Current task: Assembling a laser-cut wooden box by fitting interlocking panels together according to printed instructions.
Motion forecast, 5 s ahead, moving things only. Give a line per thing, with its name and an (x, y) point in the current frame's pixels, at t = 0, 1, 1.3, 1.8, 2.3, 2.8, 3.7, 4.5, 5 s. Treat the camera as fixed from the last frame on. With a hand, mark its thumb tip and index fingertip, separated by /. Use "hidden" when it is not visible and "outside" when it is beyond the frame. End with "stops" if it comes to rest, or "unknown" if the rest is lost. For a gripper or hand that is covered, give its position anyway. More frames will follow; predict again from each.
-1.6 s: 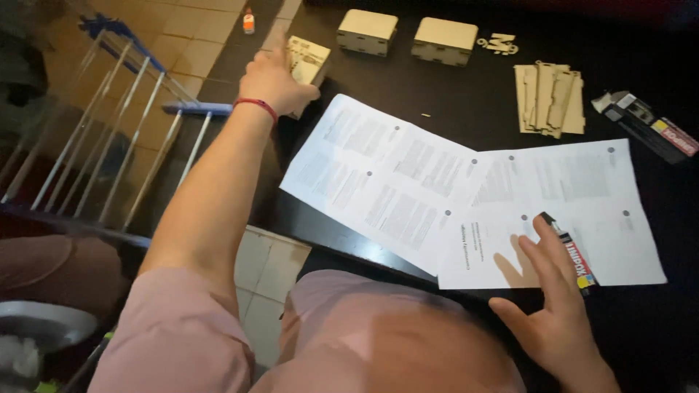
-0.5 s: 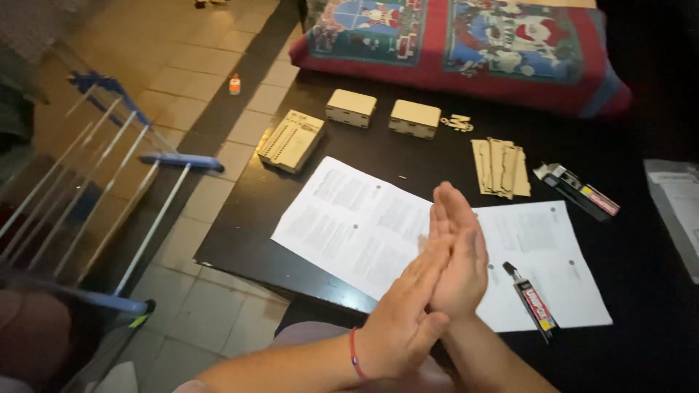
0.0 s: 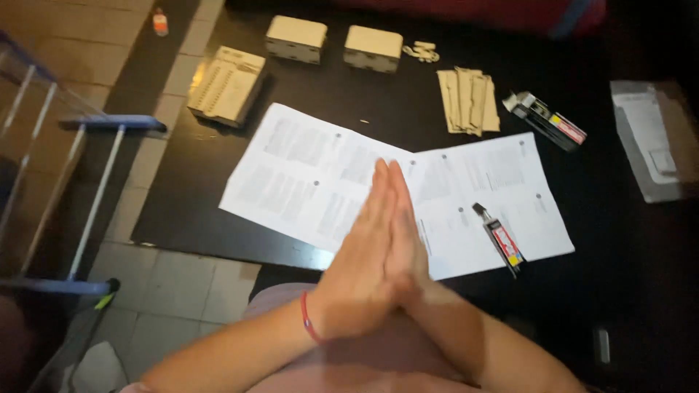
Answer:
long notched wooden strip with loop: hidden hidden hidden hidden (482, 131) (399, 156) (422, 141) (384, 185) (419, 161)
long notched wooden strip with loop: hidden hidden hidden hidden (483, 133) (442, 122) (482, 166) stops
pair of short wooden panels: hidden hidden hidden hidden (483, 139) (446, 130) hidden (487, 174) (487, 174)
left hand: (410, 275)/(395, 177) (376, 204)/(379, 189) (399, 144)/(402, 125) (382, 129)/(388, 133) (386, 134)/(394, 132) (368, 137)/(383, 125) (377, 159)/(372, 147) (359, 189)/(368, 173) (375, 189)/(379, 176)
right hand: (397, 208)/(397, 169) (457, 111)/(486, 99) (447, 100)/(476, 87) (466, 99)/(466, 79) (484, 137)/(464, 124) (442, 147)/(433, 117) (464, 185)/(460, 168) (405, 180)/(392, 181) (400, 185)/(405, 176)

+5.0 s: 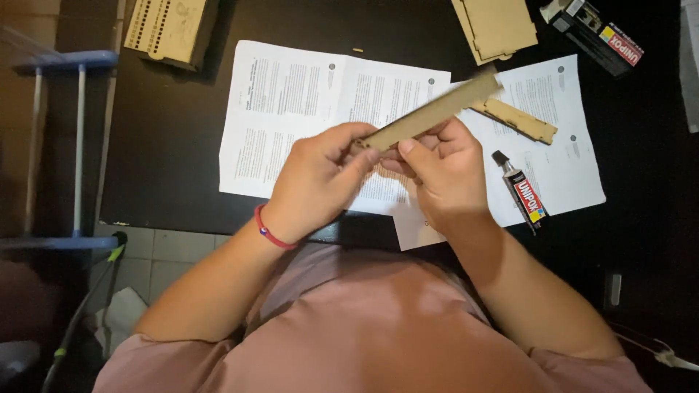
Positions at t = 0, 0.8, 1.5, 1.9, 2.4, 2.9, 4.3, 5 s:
long notched wooden strip with loop: (428, 114) (422, 164) (421, 173) (411, 168) (407, 167) (413, 168) (409, 171) (386, 179)
left hand: (374, 153)/(379, 135) (349, 169)/(358, 142) (359, 186)/(353, 152) (353, 182)/(349, 148) (333, 150)/(341, 169) (334, 158)/(339, 174) (332, 169)/(344, 170) (381, 211)/(390, 161)
right hand: (404, 144)/(410, 131) (470, 166)/(466, 178) (471, 176)/(469, 184) (458, 173)/(471, 161) (459, 189)/(473, 149) (466, 192)/(479, 156) (458, 195)/(470, 160) (412, 204)/(410, 177)

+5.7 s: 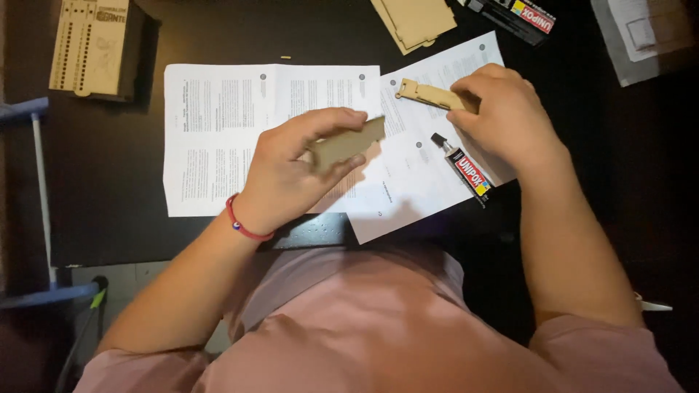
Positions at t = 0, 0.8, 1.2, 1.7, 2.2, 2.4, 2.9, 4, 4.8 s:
long notched wooden strip with loop: (345, 144) (487, 64) (468, 97) (476, 89) (484, 83) stops
long notched wooden strip with loop: (439, 97) (439, 97) (413, 105) (365, 122) (322, 161) (327, 161) (328, 166) (343, 161) (340, 162)
left hand: (359, 157)/(356, 124) (442, 73)/(458, 51) (389, 111)/(383, 113) (317, 135)/(318, 125) (269, 176)/(270, 149) (256, 174)/(255, 160) (263, 173)/(257, 163) (273, 153)/(281, 177) (257, 146)/(288, 154)
right hand: (453, 113)/(454, 92) (456, 64)/(465, 34) (434, 116)/(447, 98) (456, 93)/(460, 91) (381, 152)/(388, 141) (368, 163)/(362, 148) (375, 165)/(367, 151) (401, 138)/(393, 153) (406, 149)/(393, 144)

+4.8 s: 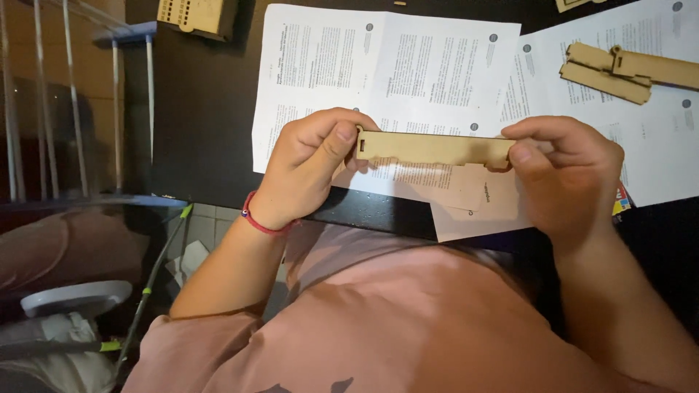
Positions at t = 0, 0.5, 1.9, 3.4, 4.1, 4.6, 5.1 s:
long notched wooden strip with loop: (435, 148) (436, 146) (439, 149) (452, 103) (448, 138) (434, 149) (429, 127)
left hand: (350, 126)/(381, 136) (349, 136)/(385, 137) (369, 155)/(373, 111) (345, 134)/(324, 58) (362, 171)/(356, 123) (352, 148)/(347, 175) (371, 150)/(376, 108)
right hand: (522, 146)/(507, 136) (521, 148)/(509, 136) (510, 175)/(524, 148) (546, 132)/(583, 75) (531, 160)/(553, 116) (519, 148)/(516, 145) (488, 124)/(485, 117)

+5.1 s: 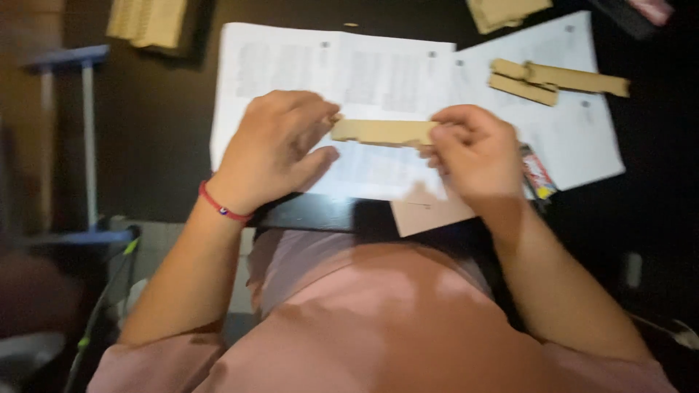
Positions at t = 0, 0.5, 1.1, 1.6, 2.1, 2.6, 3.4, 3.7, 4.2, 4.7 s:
long notched wooden strip with loop: (577, 80) (576, 78) (482, 107) (441, 119) (432, 122) (451, 87) (588, 81) (586, 80) (521, 111) (457, 125)
left hand: (334, 153)/(336, 114) (333, 137)/(336, 123) (325, 128)/(329, 119) (303, 131)/(314, 115) (296, 128)/(313, 117) (305, 137)/(317, 126) (322, 144)/(328, 120) stops
right hand: (435, 128)/(432, 122) (601, 96)/(606, 55) (509, 121)/(521, 100) (467, 133)/(476, 107) (452, 140)/(458, 115) (466, 128)/(446, 118) (609, 115)/(611, 95) (603, 115)/(607, 97) (559, 128)/(559, 117) (485, 140)/(491, 127)

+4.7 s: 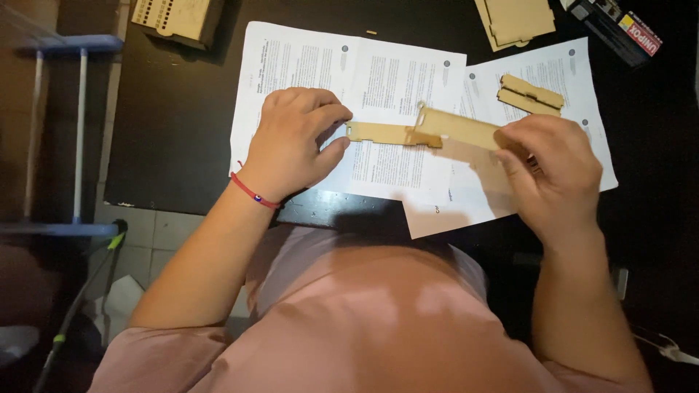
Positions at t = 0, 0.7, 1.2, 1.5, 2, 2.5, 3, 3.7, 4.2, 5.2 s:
long notched wooden strip with loop: (472, 131) (558, 117) (559, 122) (559, 122) (559, 122) (559, 122) (559, 122) (559, 122) (559, 122) (517, 120)
long notched wooden strip with loop: (393, 134) (399, 138) (396, 125) (396, 111) (384, 126) (393, 138) (380, 140) (389, 137) (390, 116) (411, 94)
printed instruction sheet: (347, 114) (369, 137) (361, 129) (354, 121) stops
left hand: (344, 139)/(347, 121) (343, 166)/(359, 173) (365, 171)/(350, 150) (358, 172)/(356, 138) (351, 151)/(345, 116) (356, 145)/(359, 128) (354, 152)/(356, 117) (359, 126)/(365, 90) (370, 133)/(381, 91) (358, 99)/(369, 88)
right hand: (498, 147)/(504, 135) (583, 143)/(586, 124) (563, 128)/(572, 112) (367, 144)/(387, 119) (400, 144)/(393, 150) (441, 126)/(426, 107) (405, 161)/(396, 125) (415, 150)/(401, 118) (421, 134)/(407, 103) (542, 132)/(543, 129)

